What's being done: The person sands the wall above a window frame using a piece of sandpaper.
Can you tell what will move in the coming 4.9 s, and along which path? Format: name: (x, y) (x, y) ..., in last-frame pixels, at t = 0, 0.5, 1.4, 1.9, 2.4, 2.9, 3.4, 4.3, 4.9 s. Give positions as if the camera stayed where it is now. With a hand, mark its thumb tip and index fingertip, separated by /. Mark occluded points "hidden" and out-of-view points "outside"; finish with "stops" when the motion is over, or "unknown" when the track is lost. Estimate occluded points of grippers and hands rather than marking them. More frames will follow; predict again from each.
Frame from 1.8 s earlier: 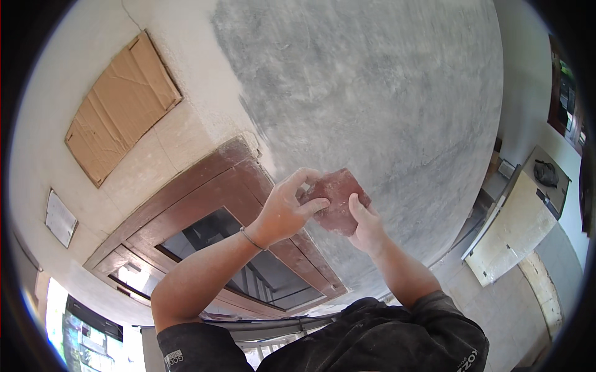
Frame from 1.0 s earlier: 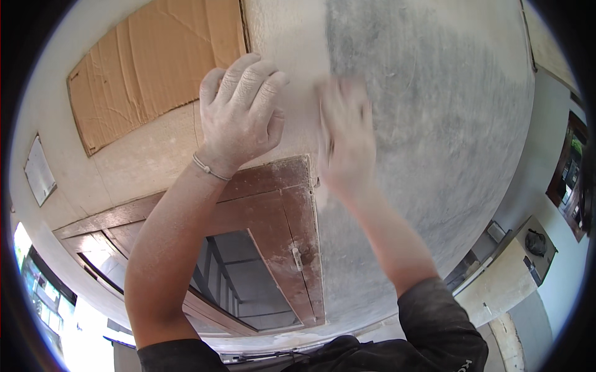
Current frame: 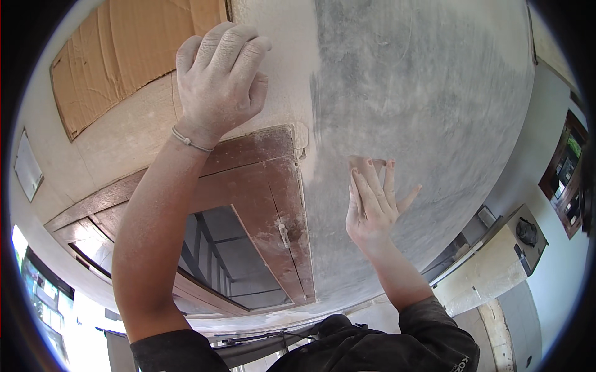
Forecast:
reddish-brown sandpaper piece: (367, 173) (360, 110) (315, 15) (324, 71) (326, 106) (353, 223) (433, 11) (334, 40) (339, 98)
left hand: (250, 66)/(265, 46) (255, 71)/(262, 54) (243, 57)/(255, 36) (242, 58)/(253, 38) (243, 59)/(252, 39) (243, 52)/(253, 33) (243, 53)/(247, 33) (241, 41)/(239, 42) (242, 44)/(241, 37)
right hand: (356, 189)/(352, 172) (354, 127)/(349, 103) (299, 52)/(304, 18) (314, 79)/(302, 50) (311, 106)/(298, 77) (357, 230)/(343, 219) (425, 15)/(420, 6) (317, 64)/(300, 34) (321, 95)/(308, 64)

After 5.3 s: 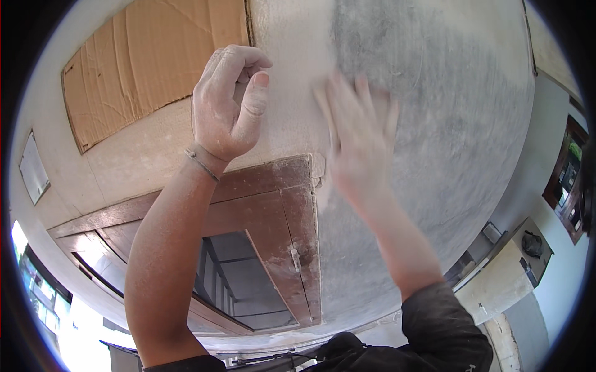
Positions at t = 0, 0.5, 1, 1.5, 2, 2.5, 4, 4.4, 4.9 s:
reddish-brown sandpaper piece: (354, 105) (356, 141) (354, 65) outside (352, 33) (347, 163) (375, 226) (407, 141) (384, 149)
right hand: (333, 104)/(320, 77) (335, 133)/(321, 108) (338, 74)/(324, 50) (331, 23)/outside (331, 54)/(325, 17) (334, 180)/(321, 158) (370, 234)/(354, 215) (402, 163)/(397, 143) (372, 165)/(364, 147)

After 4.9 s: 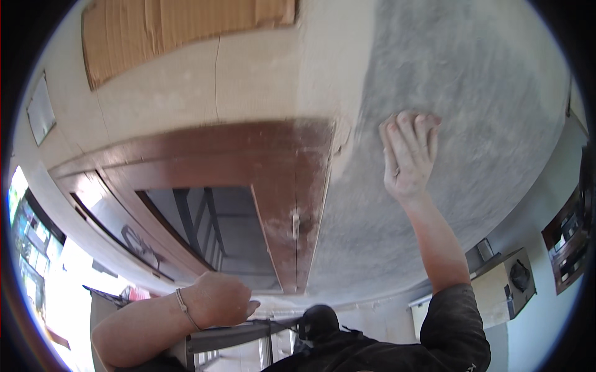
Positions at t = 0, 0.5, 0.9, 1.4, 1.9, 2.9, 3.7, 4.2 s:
reddish-brown sandpaper piece: (408, 130) (396, 151) (400, 148) (406, 155) (407, 162) (392, 164) (399, 157) (375, 94)
left hand: (256, 306)/(233, 306) (260, 310)/(238, 314) (247, 315)/(235, 315) (263, 306)/(243, 311) (260, 297)/(239, 302) (246, 174)/(258, 155) (283, 93)/(295, 69) (286, 92)/(299, 65)
right hand: (392, 143)/(389, 123) (383, 157)/(383, 131) (385, 153)/(388, 135) (392, 166)/(391, 148) (391, 180)/(388, 164) (382, 182)/(382, 158) (381, 158)/(393, 148) (354, 89)/(385, 72)

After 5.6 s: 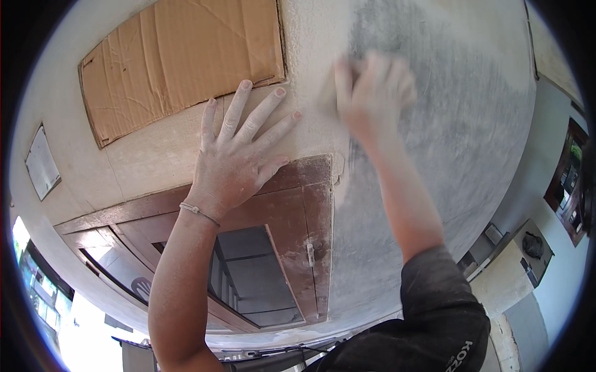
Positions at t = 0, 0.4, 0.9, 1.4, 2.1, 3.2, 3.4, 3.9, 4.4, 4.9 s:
reddish-brown sandpaper piece: (350, 86) (357, 59) (358, 104) (361, 150) (355, 102) (358, 137) (366, 27) (353, 38) (354, 80) (346, 102)
left hand: (285, 161)/(297, 116) (291, 158)/(301, 112) (298, 156)/(309, 107) (307, 159)/(324, 117) (313, 154)/(327, 111) (307, 159)/(314, 103) (313, 158)/(322, 102) unknown
right hand: (340, 70)/(366, 57) (345, 53)/(370, 42) (345, 95)/(361, 84) (344, 131)/(360, 119) (341, 96)/(358, 85) (343, 101)/(357, 93) (354, 34)/(368, 27) (338, 39)/(358, 33) (340, 67)/(353, 59) (339, 63)/(357, 54)

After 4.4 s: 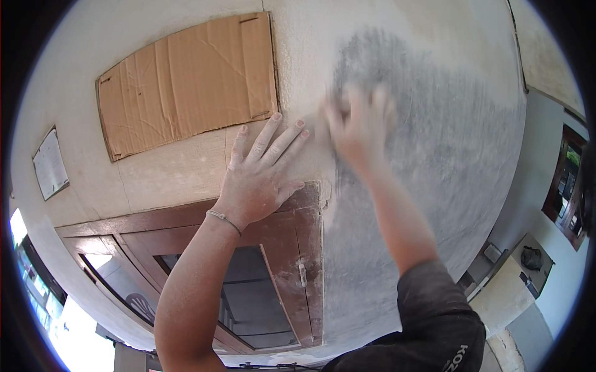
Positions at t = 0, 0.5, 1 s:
reddish-brown sandpaper piece: (343, 113) (336, 134) (322, 137)
left hand: (300, 186)/(305, 134) (299, 187)/(304, 134) (261, 157)/(238, 107)
right hand: (331, 102)/(343, 94) (329, 98)/(346, 89) (302, 108)/(326, 87)

